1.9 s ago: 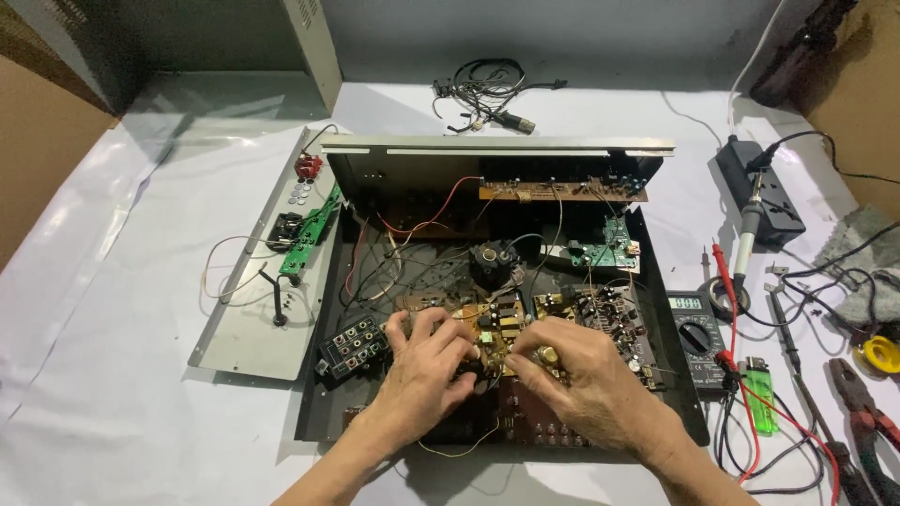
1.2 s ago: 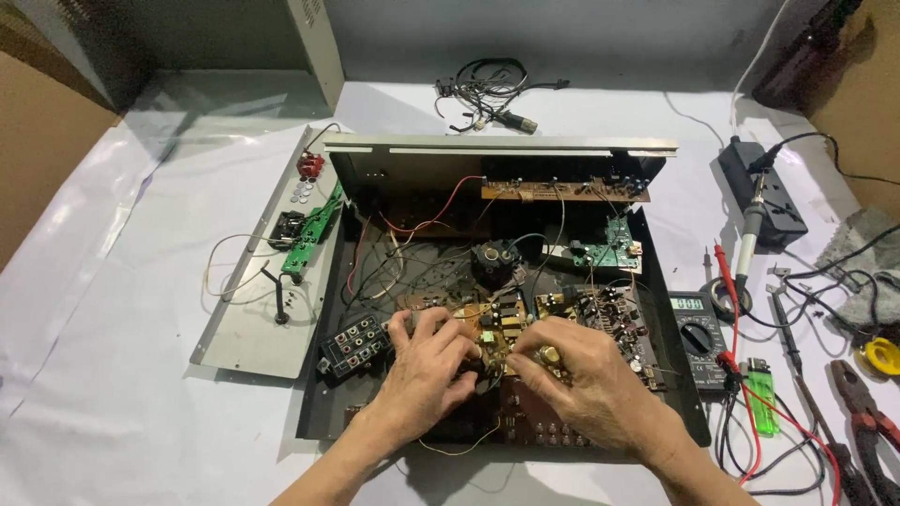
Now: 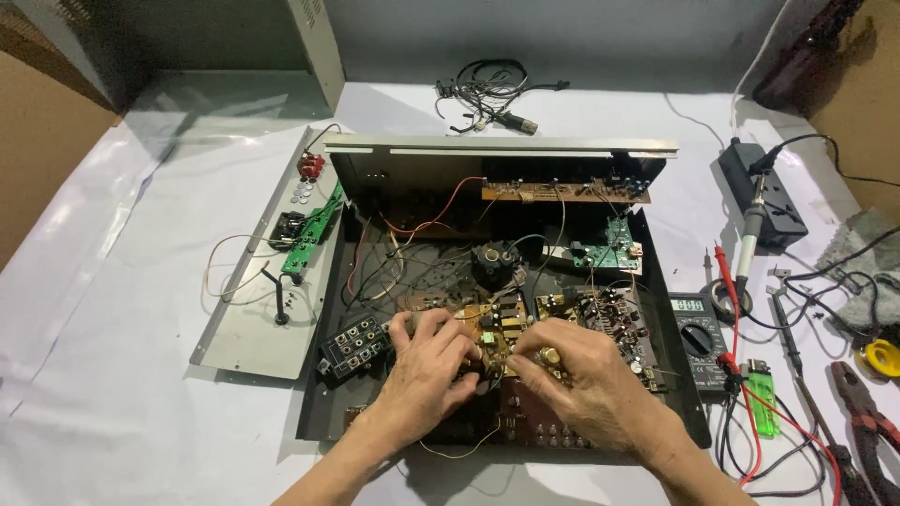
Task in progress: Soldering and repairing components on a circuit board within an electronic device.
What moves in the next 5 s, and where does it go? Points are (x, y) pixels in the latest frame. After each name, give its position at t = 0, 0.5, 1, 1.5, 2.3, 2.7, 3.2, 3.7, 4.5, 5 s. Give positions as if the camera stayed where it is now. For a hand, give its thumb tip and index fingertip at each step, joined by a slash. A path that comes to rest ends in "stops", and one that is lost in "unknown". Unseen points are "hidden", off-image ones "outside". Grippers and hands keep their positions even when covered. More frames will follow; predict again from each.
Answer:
right hand: (511, 364)/(516, 364) (512, 364)/(515, 364) (512, 364)/(516, 365) (513, 363)/(517, 365) (509, 366)/(512, 362) (515, 356)/(518, 336) (524, 350)/(524, 349) (520, 351)/(522, 348) stops

